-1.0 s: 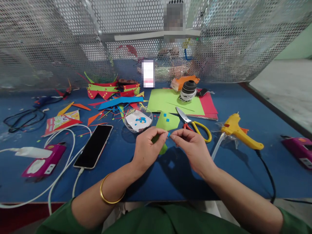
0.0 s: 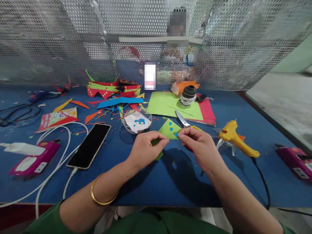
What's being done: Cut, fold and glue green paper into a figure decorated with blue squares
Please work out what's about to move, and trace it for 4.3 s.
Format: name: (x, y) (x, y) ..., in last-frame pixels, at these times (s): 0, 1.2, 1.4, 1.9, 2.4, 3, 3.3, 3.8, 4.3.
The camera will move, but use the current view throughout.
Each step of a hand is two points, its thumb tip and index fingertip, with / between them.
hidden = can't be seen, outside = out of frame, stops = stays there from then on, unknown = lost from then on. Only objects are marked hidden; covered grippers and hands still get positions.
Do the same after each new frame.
green paper glasses cutout: (166, 131) (161, 143) (161, 143) (160, 143) (160, 142) (161, 142) (161, 142) (161, 139) (162, 142)
small blue paper square: (176, 135) (171, 140) (171, 140) (171, 140) (170, 139) (170, 139) (170, 139) (168, 137) (170, 140)
left hand: (168, 140)/(167, 144) (170, 142)/(170, 144) (171, 142)/(170, 144) (169, 142)/(170, 145) (169, 141)/(168, 145) (169, 139)/(170, 145) (171, 140)/(171, 145) (170, 138)/(169, 144) (175, 142)/(171, 144)
right hand: (177, 134)/(178, 137) (176, 140)/(175, 143) (176, 140)/(175, 143) (176, 140)/(175, 143) (174, 139)/(174, 138) (174, 138)/(174, 139) (176, 138)/(174, 140) (179, 134)/(184, 128) (173, 138)/(177, 131)

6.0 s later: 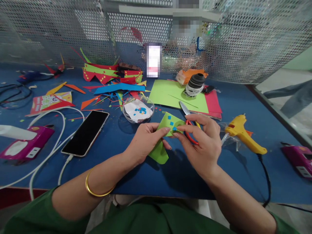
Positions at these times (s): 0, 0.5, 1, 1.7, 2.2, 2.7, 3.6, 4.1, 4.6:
green paper glasses cutout: (164, 133) (164, 134) (165, 132) (162, 130) (162, 129) (164, 132) (164, 133) (165, 131) (167, 122)
small blue paper square: (175, 129) (175, 130) (174, 129) (171, 127) (171, 126) (174, 131) (173, 134) (174, 131) (181, 122)
left hand: (173, 128)/(173, 135) (173, 128)/(172, 137) (173, 127)/(173, 135) (171, 124)/(172, 131) (173, 123)/(172, 129) (177, 129)/(173, 134) (176, 129)/(173, 137) (176, 128)/(172, 133) (163, 124)/(163, 126)
right hand: (178, 130)/(180, 130) (179, 129)/(178, 130) (187, 129)/(186, 122) (180, 150)/(173, 129) (184, 149)/(174, 129) (182, 125)/(185, 119) (181, 127)/(184, 120) (183, 125)/(186, 119) (204, 110)/(207, 102)

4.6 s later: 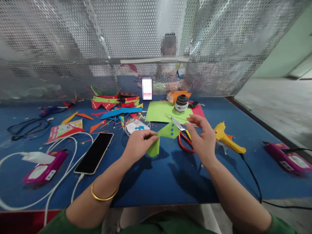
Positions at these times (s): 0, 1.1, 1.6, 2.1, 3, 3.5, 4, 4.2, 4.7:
green paper glasses cutout: (161, 135) (161, 136) (163, 135) (159, 136) (158, 141) (160, 144) (154, 139) (150, 136) (149, 136)
yellow hot glue gun: (225, 137) (225, 137) (225, 137) (225, 137) (239, 129) (175, 128) (181, 143) (174, 146) (173, 149)
left hand: (158, 136)/(159, 139) (151, 137)/(151, 130) (150, 131)/(147, 127) (148, 130)/(148, 129) (149, 132)/(150, 133) (153, 134)/(156, 136) (151, 133)/(152, 133) stops
right hand: (185, 123)/(186, 117) (167, 129)/(164, 127) (167, 133)/(167, 128) (171, 135)/(170, 129) (224, 132)/(225, 131) (158, 136)/(165, 133) (167, 146)/(167, 146) (162, 150)/(165, 151) (160, 151)/(164, 152)

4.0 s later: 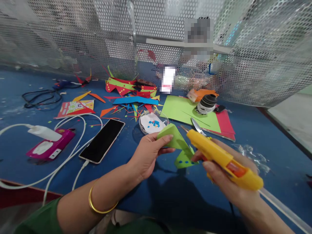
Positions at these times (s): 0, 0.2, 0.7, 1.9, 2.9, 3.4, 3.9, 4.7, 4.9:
green paper glasses cutout: (178, 143) (173, 137) (173, 137) (172, 138) (172, 141) stops
yellow hot glue gun: (222, 159) (208, 160) (205, 162) (201, 161) stops
right hand: (199, 158)/(197, 157) (191, 160)/(193, 162) (187, 160)/(190, 162) (184, 160)/(192, 164) (185, 160)/(191, 162) (185, 160)/(192, 164) stops

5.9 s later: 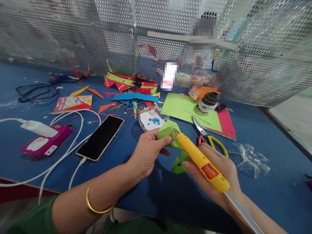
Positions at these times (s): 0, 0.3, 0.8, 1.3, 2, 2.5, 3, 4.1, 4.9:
green paper glasses cutout: (173, 140) (173, 140) (178, 144) (179, 146) (174, 132) (134, 98) (120, 94) (123, 96) (195, 139)
yellow hot glue gun: (202, 162) (202, 164) (223, 165) (232, 136) (250, 150) (258, 157) (260, 154) stops
left hand: (177, 137)/(176, 132) (177, 137)/(175, 133) (177, 137)/(176, 133) (177, 136)/(174, 130) (161, 121)/(159, 116) (119, 97)/(114, 94) (106, 93)/(100, 91) (111, 94)/(106, 92) (188, 129)/(181, 123)
right hand: (185, 160)/(193, 163) (183, 161)/(194, 165) (198, 163)/(200, 163) (211, 133)/(212, 133) (251, 156)/(250, 151) (250, 148)/(245, 140) (153, 120)/(152, 121) (152, 116)/(151, 117) (213, 133)/(205, 134)

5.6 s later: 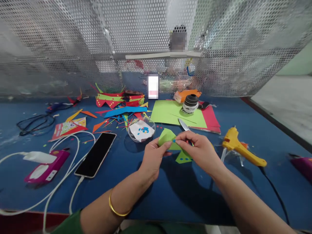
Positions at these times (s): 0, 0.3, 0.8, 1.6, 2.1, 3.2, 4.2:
left hand: (175, 140)/(173, 138) (170, 139)/(161, 135) (174, 142)/(174, 142) (175, 141)/(172, 144) (174, 142)/(172, 144) (171, 138)/(169, 142) (176, 144)/(174, 144)

